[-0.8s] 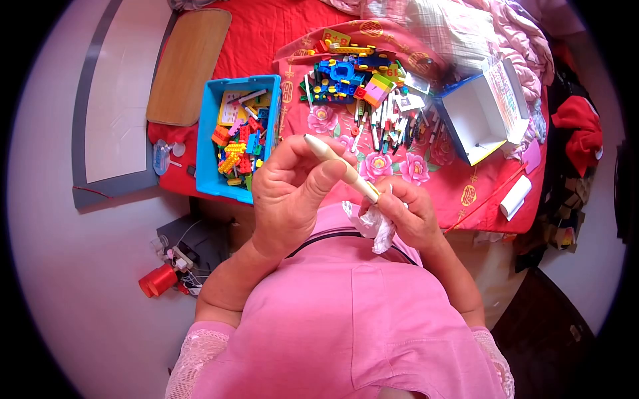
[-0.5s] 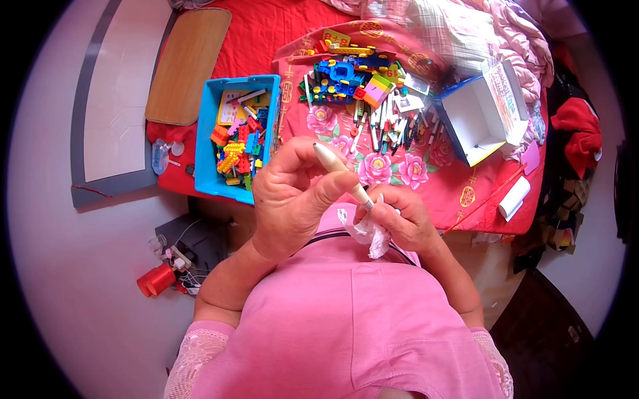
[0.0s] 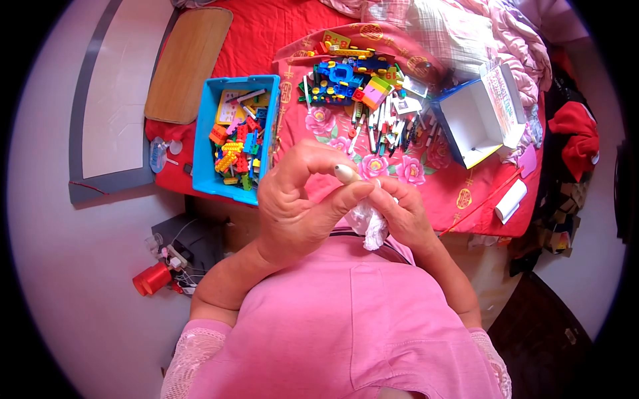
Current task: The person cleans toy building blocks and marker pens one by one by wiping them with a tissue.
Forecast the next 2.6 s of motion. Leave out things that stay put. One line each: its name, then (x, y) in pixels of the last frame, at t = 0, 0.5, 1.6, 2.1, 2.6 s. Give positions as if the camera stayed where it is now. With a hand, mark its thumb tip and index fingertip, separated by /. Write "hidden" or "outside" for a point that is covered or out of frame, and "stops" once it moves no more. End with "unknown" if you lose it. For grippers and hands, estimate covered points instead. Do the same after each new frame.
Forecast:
cream marker pen: (351, 180) (357, 178) (365, 161) (358, 168) (365, 175)
crumpled white tissue: (369, 220) (374, 215) (394, 207) (389, 210) (396, 211)
left hand: (364, 187)/(348, 174) (364, 179)/(355, 167) (327, 147)/(338, 133) (318, 147)/(326, 149) (338, 173)/(344, 157)
right hand: (373, 189)/(357, 194) (377, 168)/(356, 168) (394, 190)/(395, 162) (384, 195)/(390, 171) (403, 189)/(403, 173)

